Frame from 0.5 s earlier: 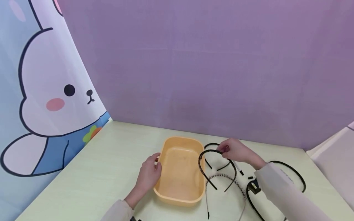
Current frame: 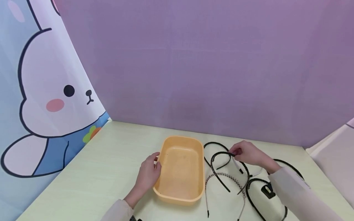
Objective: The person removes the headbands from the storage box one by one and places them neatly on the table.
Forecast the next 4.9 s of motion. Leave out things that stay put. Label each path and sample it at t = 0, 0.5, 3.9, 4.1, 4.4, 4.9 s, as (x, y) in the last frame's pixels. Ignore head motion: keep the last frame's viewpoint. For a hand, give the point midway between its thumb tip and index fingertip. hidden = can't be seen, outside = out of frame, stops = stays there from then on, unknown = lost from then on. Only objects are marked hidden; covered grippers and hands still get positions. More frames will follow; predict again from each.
black toothed headband: (223, 153) (231, 156) hidden (296, 190) stops
right hand: (231, 157) (239, 161) unknown

